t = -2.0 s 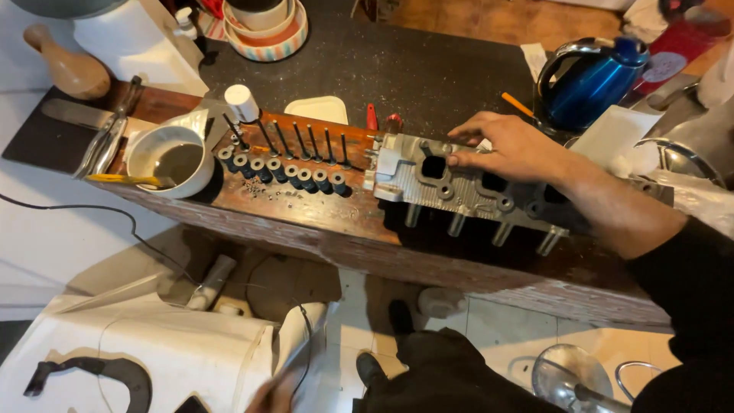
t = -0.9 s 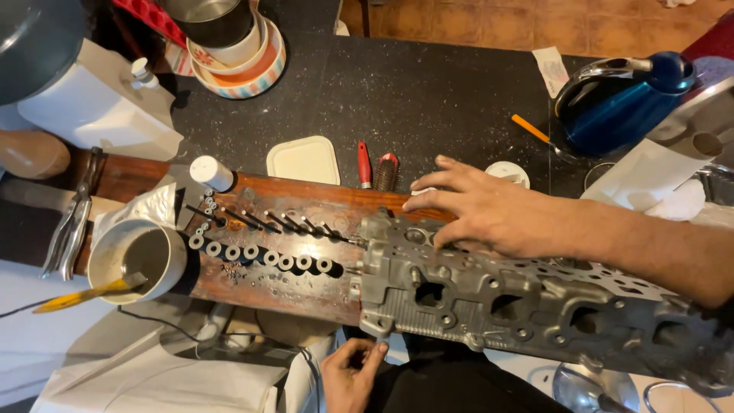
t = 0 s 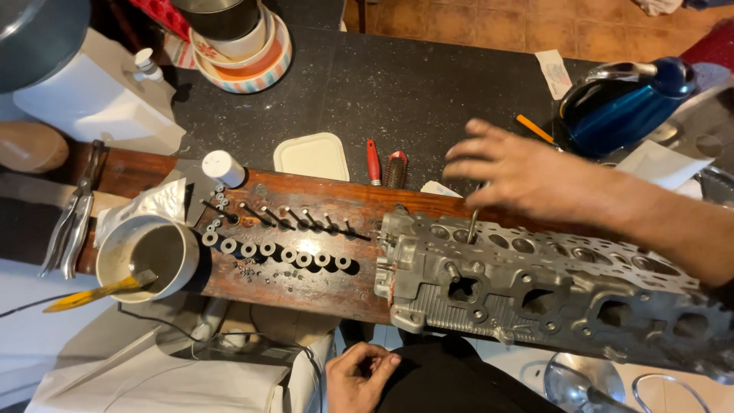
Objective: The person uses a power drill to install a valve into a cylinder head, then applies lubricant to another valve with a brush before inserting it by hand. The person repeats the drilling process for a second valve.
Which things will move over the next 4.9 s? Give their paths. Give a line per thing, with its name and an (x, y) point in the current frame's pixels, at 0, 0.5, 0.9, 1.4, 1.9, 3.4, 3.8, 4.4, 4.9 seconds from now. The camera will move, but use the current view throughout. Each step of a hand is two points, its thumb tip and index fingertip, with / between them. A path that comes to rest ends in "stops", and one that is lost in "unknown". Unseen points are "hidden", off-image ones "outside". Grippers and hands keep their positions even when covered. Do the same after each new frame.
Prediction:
dark metal engine valve: (474, 218) (325, 132) (141, 235) (157, 229) (160, 234) (165, 245) (164, 238) (158, 249) (163, 248)
yellow-handled paintbrush: (103, 291) (103, 291) (113, 292) (78, 296) (71, 294) (44, 293) (44, 300) (49, 296) (50, 297)
left hand: (395, 361)/(387, 364) (211, 369)/(197, 368) (136, 282)/(125, 283) (80, 290)/(92, 289) (79, 287)/(88, 286) (58, 285)/(67, 282) (50, 295)/(62, 291) (50, 293)/(68, 286) (64, 291)/(72, 288)
right hand: (501, 194)/(473, 206) (337, 162)/(329, 146) (150, 246)/(154, 235) (161, 245)/(164, 237) (163, 246)/(163, 241) (158, 252)/(161, 251) (156, 247)/(156, 241) (159, 260)/(163, 258) (155, 254)/(170, 249)

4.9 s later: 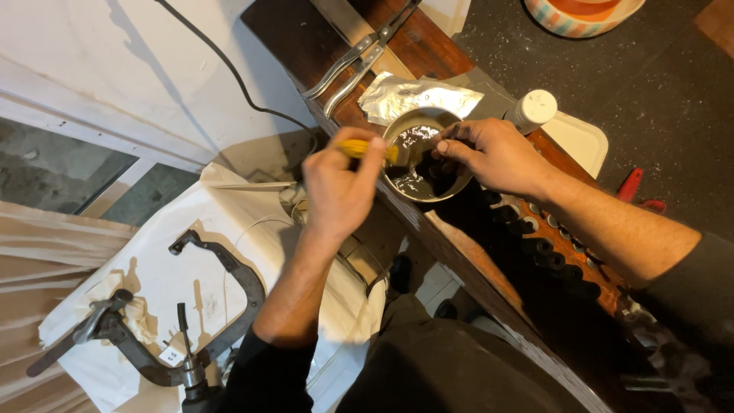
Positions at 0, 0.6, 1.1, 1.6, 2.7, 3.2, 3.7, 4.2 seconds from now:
dark metal engine valve: (444, 149) (446, 152) (452, 135) (448, 135) (447, 144) (447, 148) (449, 152) (484, 133)
yellow-handled paintbrush: (383, 151) (397, 157) (400, 158) (408, 168) (398, 157) (403, 158) (399, 149) (375, 167)
left hand: (379, 146)/(383, 146) (394, 148)/(397, 145) (394, 151)/(398, 152) (400, 161)/(403, 161) (398, 153)/(400, 153) (396, 148)/(398, 150) (399, 143)/(401, 145) (357, 162)/(356, 155)
right hand: (441, 153)/(441, 152) (447, 147)/(453, 171) (445, 128)/(462, 159) (446, 122)/(461, 150) (445, 133)/(459, 150) (449, 141)/(446, 143) (454, 148)/(448, 145) (499, 137)/(486, 126)

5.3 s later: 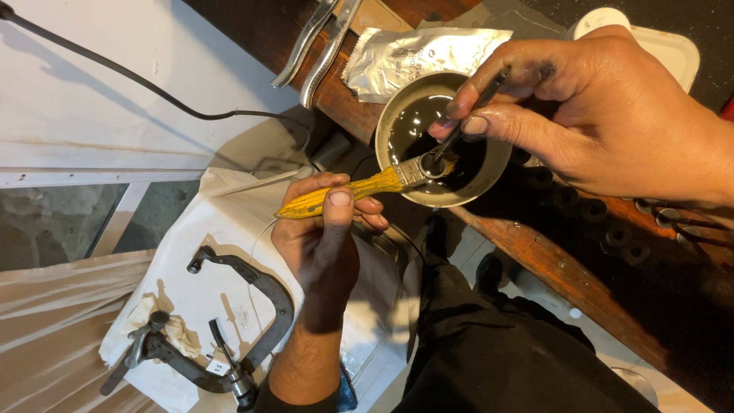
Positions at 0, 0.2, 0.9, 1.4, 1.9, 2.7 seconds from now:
dark metal engine valve: (468, 118) (469, 118) (469, 123) (473, 116) (489, 131) (566, 128)
left hand: (337, 196)/(337, 178) (337, 194)/(337, 177) (341, 196)/(339, 176) (344, 195)/(343, 176) (361, 193)/(349, 175) (361, 193)/(348, 180)
right hand: (479, 125)/(466, 114) (478, 128)/(469, 113) (472, 131)/(475, 112) (476, 121)/(480, 111) (493, 144)/(495, 129) (596, 125)/(598, 114)

